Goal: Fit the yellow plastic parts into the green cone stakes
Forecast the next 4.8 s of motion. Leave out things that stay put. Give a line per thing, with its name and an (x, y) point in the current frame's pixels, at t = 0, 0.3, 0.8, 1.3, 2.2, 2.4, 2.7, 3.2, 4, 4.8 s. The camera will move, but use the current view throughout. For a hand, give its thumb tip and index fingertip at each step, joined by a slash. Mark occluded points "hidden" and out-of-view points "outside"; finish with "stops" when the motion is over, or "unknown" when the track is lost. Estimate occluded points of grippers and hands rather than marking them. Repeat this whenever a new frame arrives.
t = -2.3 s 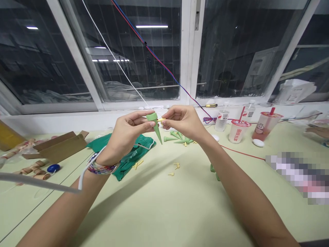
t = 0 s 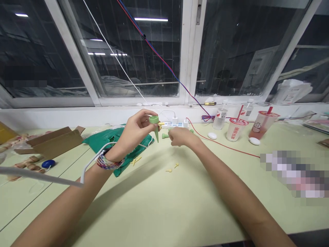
yellow plastic valve: (161, 125) (159, 124) (159, 123) (160, 124) (159, 124) (158, 123) stops
yellow plastic pin: hidden (173, 121) (168, 122) (167, 121) (160, 120) (160, 120) (159, 120) (159, 119) (158, 118) (158, 116)
left hand: (160, 125)/(159, 117) (162, 125)/(157, 115) (163, 124)/(156, 114) (163, 124)/(157, 115) (163, 123)/(156, 114) (161, 121)/(155, 114) (160, 120)/(154, 113) stops
right hand: (177, 144)/(174, 143) (175, 123)/(175, 123) (173, 123)/(171, 125) (171, 124)/(171, 126) (161, 119)/(171, 131) (162, 124)/(162, 122) (161, 117)/(166, 125) (160, 117)/(168, 127) (158, 118)/(161, 123) (157, 116)/(163, 126)

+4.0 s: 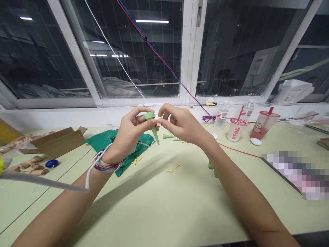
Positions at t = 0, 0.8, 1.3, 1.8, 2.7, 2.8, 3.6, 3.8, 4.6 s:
green cone stake: (152, 123) (154, 122) (148, 119) (150, 122) (155, 127) (155, 126) (154, 120) (156, 122) (158, 124)
right hand: (159, 119)/(163, 124) (158, 116)/(164, 126) (155, 111)/(161, 127) (153, 117)/(158, 125) (157, 117)/(161, 126) (157, 116)/(162, 126) (156, 120)/(164, 126) (157, 123)/(163, 127) (161, 126)/(165, 129)

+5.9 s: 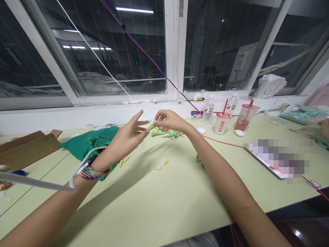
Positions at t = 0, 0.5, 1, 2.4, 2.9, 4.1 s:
green cone stake: (152, 126) (172, 128) hidden hidden hidden hidden
green cone stake: (198, 158) (198, 158) (198, 158) (114, 110) (112, 114) (119, 111)
yellow plastic valve: hidden hidden hidden (123, 162) (127, 162) (128, 111)
left hand: (153, 132)/(144, 110) (151, 132)/(149, 115) (149, 133)/(151, 119) (124, 114)/(126, 100) (126, 116)/(126, 100) (133, 115)/(126, 101)
right hand: (155, 125)/(157, 123) (175, 126)/(177, 124) (186, 136)/(186, 134) (133, 125)/(136, 126) (136, 161)/(132, 163) (139, 113)/(138, 113)

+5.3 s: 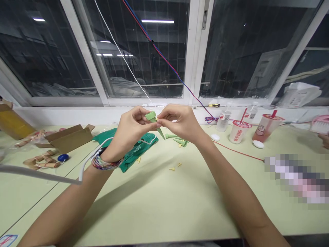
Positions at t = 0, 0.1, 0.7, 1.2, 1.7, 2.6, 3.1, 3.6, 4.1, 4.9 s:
green cone stake: (155, 122) (157, 124) (156, 113) (159, 117) (160, 119) (165, 127) (168, 126) (166, 125) stops
yellow plastic valve: (157, 120) (159, 121) (164, 110) (166, 113) (166, 117) (170, 129) stops
yellow plastic pin: (179, 165) (179, 165) (179, 165) (179, 165) (179, 165) (179, 165) (174, 152) (175, 126) stops
left hand: (163, 125)/(152, 117) (165, 126)/(153, 119) (159, 115)/(154, 106) (163, 117)/(157, 115) (164, 121)/(159, 116) (165, 131)/(172, 124) (165, 135)/(175, 134) (166, 130)/(174, 112) (167, 128)/(173, 112) (171, 131)/(171, 115)
right hand: (159, 120)/(160, 123) (160, 121)/(162, 125) (159, 110)/(163, 108) (159, 115)/(165, 113) (161, 120)/(166, 117) (184, 162)/(176, 158) (178, 157)/(177, 156) (180, 127)/(179, 128) (179, 125)/(178, 128) (181, 128)/(179, 131)

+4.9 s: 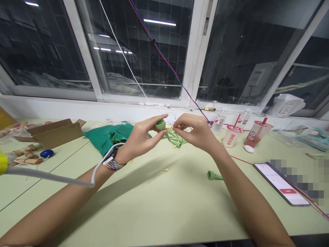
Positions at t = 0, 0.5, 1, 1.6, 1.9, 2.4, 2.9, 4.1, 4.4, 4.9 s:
right hand: (177, 128)/(176, 132) (178, 128)/(175, 133) (177, 129)/(175, 133) (173, 128)/(172, 128) (172, 126)/(173, 123) (171, 123)/(173, 126) (171, 125)/(171, 129) (172, 123)/(173, 135) (173, 123)/(175, 136) (169, 126)/(173, 135)

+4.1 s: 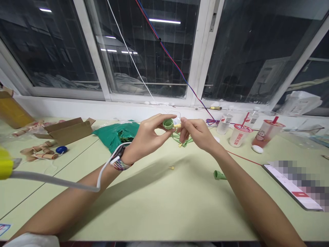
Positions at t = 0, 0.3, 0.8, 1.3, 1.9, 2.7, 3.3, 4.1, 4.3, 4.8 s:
yellow plastic valve: (175, 126) (176, 127) (176, 127) (173, 125) (171, 126) (173, 126) (174, 124) (174, 126) (175, 128) (178, 133)
left hand: (174, 130)/(178, 117) (175, 130)/(178, 117) (177, 130)/(175, 112) (178, 126)/(171, 130) (178, 127)/(167, 131) (176, 128)/(169, 132) (177, 128)/(167, 132) (175, 129)/(172, 131) (177, 132)/(172, 135) (179, 135)/(174, 136)
right hand: (179, 121)/(180, 133) (179, 121)/(181, 134) (176, 124)/(180, 133) (175, 124)/(180, 134) (175, 126)/(179, 132) (175, 120)/(180, 134) (174, 122)/(182, 133) (175, 116)/(178, 130) (175, 121)/(174, 124) (174, 124)/(173, 125)

